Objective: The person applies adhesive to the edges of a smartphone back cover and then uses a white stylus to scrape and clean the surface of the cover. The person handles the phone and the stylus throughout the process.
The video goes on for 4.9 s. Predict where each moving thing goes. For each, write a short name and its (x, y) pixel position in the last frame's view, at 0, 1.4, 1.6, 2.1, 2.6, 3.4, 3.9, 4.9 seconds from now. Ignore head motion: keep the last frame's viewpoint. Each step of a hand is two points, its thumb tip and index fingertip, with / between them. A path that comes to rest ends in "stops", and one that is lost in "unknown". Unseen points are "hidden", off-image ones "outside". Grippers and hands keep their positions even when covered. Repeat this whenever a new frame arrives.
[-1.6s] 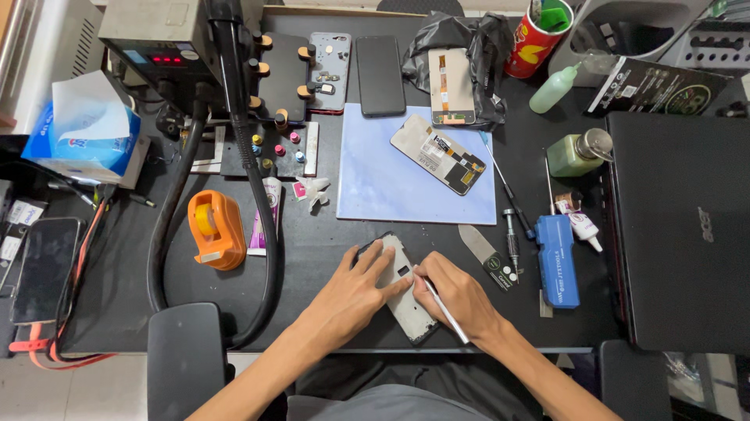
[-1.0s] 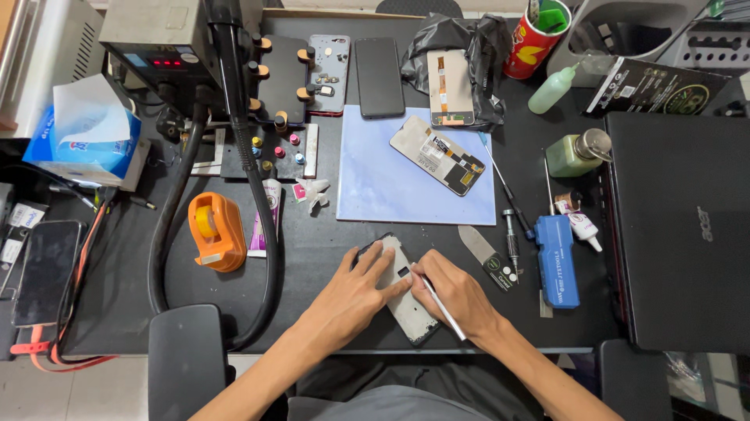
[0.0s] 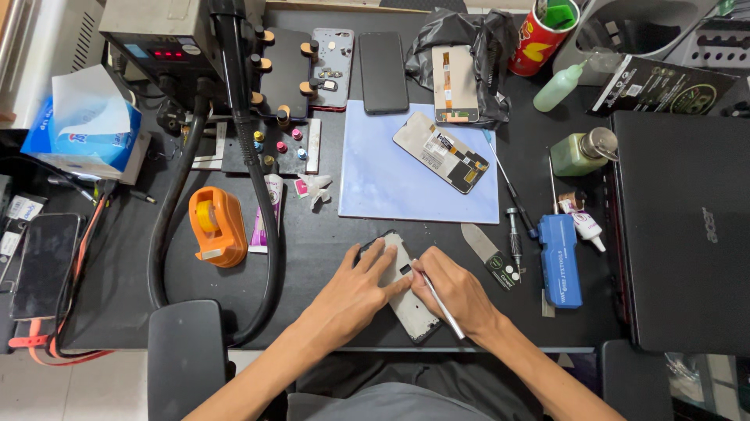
gray smartphone back cover with black rim: (402, 288) (400, 284) (399, 284) (419, 276) (402, 245) (405, 261) (405, 264) (384, 264)
white stylus scraping tool: (438, 302) (432, 288) (450, 280) (474, 265) (463, 242) (464, 250) (458, 266) (458, 275)
left hand: (378, 296)/(409, 273) (371, 292)/(407, 271) (374, 289)/(407, 272) (379, 271)/(405, 236) (408, 251)/(412, 221) (410, 282)/(415, 219) (411, 285)/(416, 235) (365, 228)/(407, 253)
right hand: (414, 275)/(420, 268) (410, 267)/(413, 258) (423, 251)/(425, 242) (432, 248)/(427, 246) (422, 221)/(420, 232) (427, 239)/(425, 239) (428, 246)/(434, 247) (427, 251)/(440, 258)

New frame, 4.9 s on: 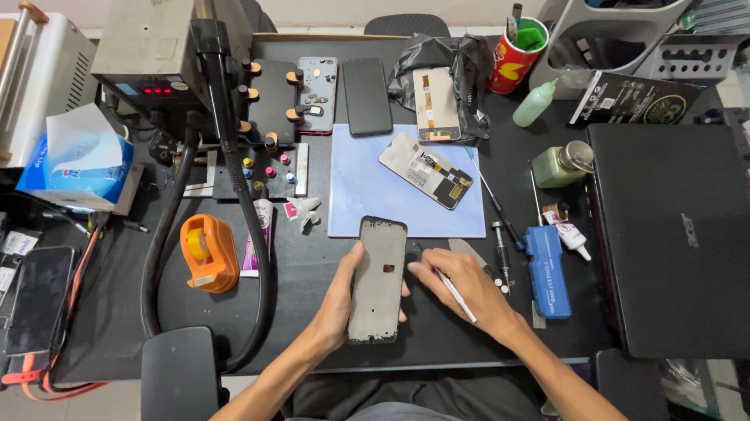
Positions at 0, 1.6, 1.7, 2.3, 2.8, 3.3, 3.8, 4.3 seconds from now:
gray smartphone back cover with black rim: (377, 281) (412, 288) (419, 294) (420, 309) stops
white stylus scraping tool: (451, 289) hidden (514, 391) (451, 318) (453, 313) (452, 309) (447, 307) (446, 310)
left hand: (356, 246)/(401, 269) (387, 291)/(403, 269) (395, 299)/(410, 284) (387, 322)/(412, 290) (390, 318)/(412, 282) (390, 318)/(412, 282) (385, 320)/(412, 282) (382, 321)/(409, 284)
right hand: (420, 266)/(433, 272) outside (487, 369)/(482, 348) (430, 304)/(432, 293) (430, 296)/(434, 285) (427, 292)/(432, 283) stops

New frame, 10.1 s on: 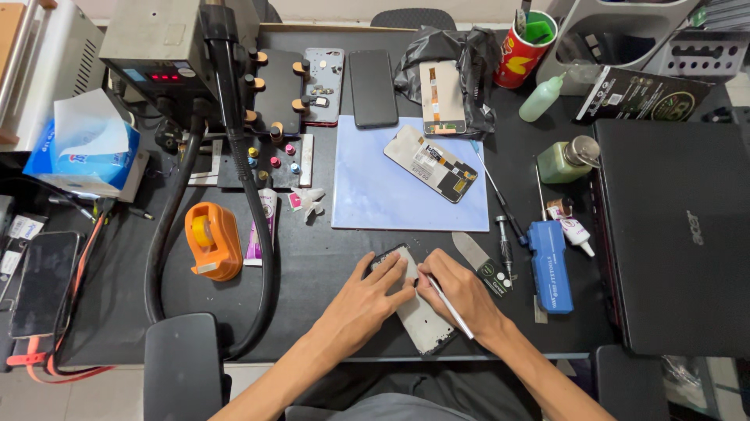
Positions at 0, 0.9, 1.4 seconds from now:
white stylus scraping tool: (446, 302) (453, 273) (462, 273)
right hand: (421, 278)/(427, 270) (429, 257)/(427, 244) (427, 263)/(425, 246)

